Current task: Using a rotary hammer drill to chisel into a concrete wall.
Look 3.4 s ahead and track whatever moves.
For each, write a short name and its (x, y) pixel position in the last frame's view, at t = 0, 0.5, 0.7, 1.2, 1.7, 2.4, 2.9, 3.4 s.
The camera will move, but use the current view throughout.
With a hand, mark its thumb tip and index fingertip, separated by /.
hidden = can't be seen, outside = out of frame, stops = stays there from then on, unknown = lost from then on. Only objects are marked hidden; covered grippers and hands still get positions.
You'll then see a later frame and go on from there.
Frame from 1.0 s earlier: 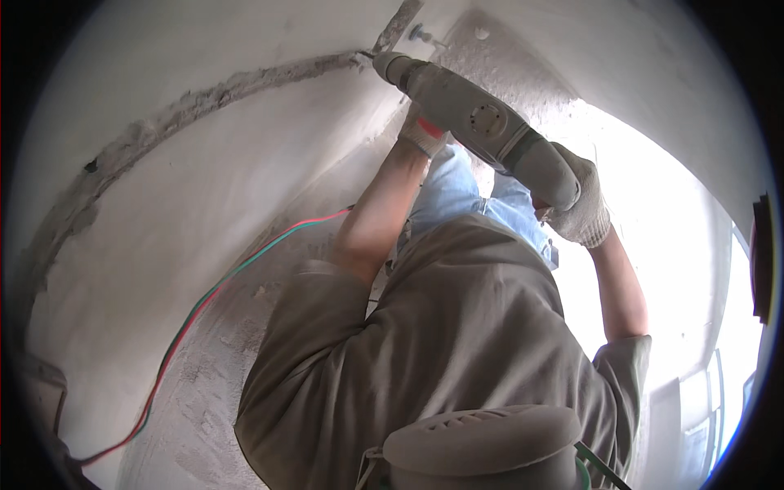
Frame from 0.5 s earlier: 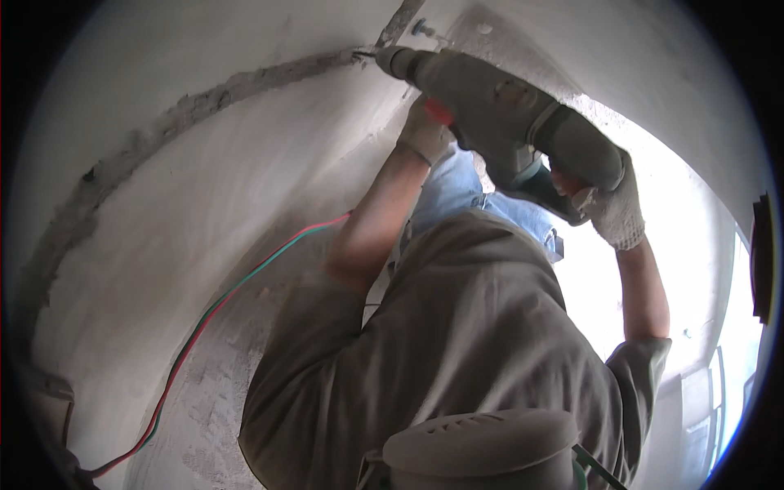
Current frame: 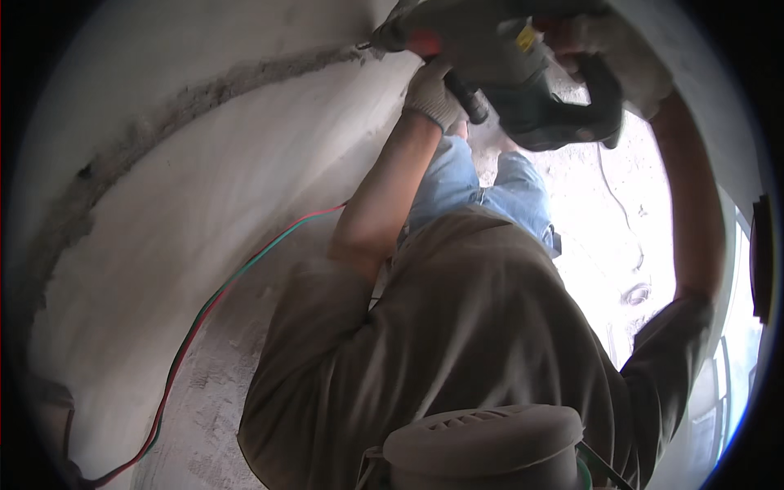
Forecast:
gray and teal rotary hammer drill: (505, 59) (504, 138) (495, 133) (499, 132) (499, 141) (532, 115) (558, 96) (545, 64)
left hand: (465, 70)/(468, 59) (455, 118)/(442, 120) (451, 118)/(436, 125) (445, 117)/(436, 121) (426, 119)/(424, 120) (449, 118)/(441, 119) (492, 110)/(482, 112) (481, 83)/(474, 89)
right hand: (592, 49)/(582, 51) (568, 186)/(546, 174) (568, 161)/(542, 149) (574, 133)/(563, 132) (586, 147)/(578, 143) (613, 116)/(601, 114) (623, 87)/(607, 85) (640, 30)/(631, 36)

